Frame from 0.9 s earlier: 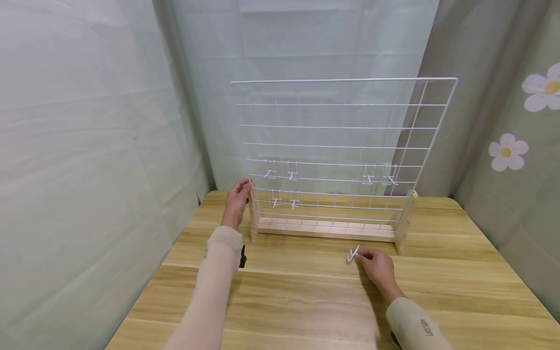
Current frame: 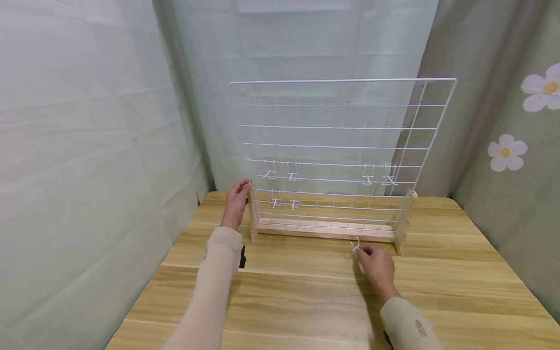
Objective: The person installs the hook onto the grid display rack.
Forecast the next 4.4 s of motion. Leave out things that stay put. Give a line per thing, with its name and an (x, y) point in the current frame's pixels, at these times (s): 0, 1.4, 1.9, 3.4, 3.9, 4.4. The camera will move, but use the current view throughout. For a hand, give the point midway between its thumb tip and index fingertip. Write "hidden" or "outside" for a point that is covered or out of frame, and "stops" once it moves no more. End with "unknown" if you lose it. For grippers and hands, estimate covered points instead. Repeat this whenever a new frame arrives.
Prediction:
small white metal hook: (356, 247) (386, 214) (388, 208) (383, 206) stops
right hand: (351, 251) (379, 215) (380, 208) (375, 209) (372, 211) (376, 219)

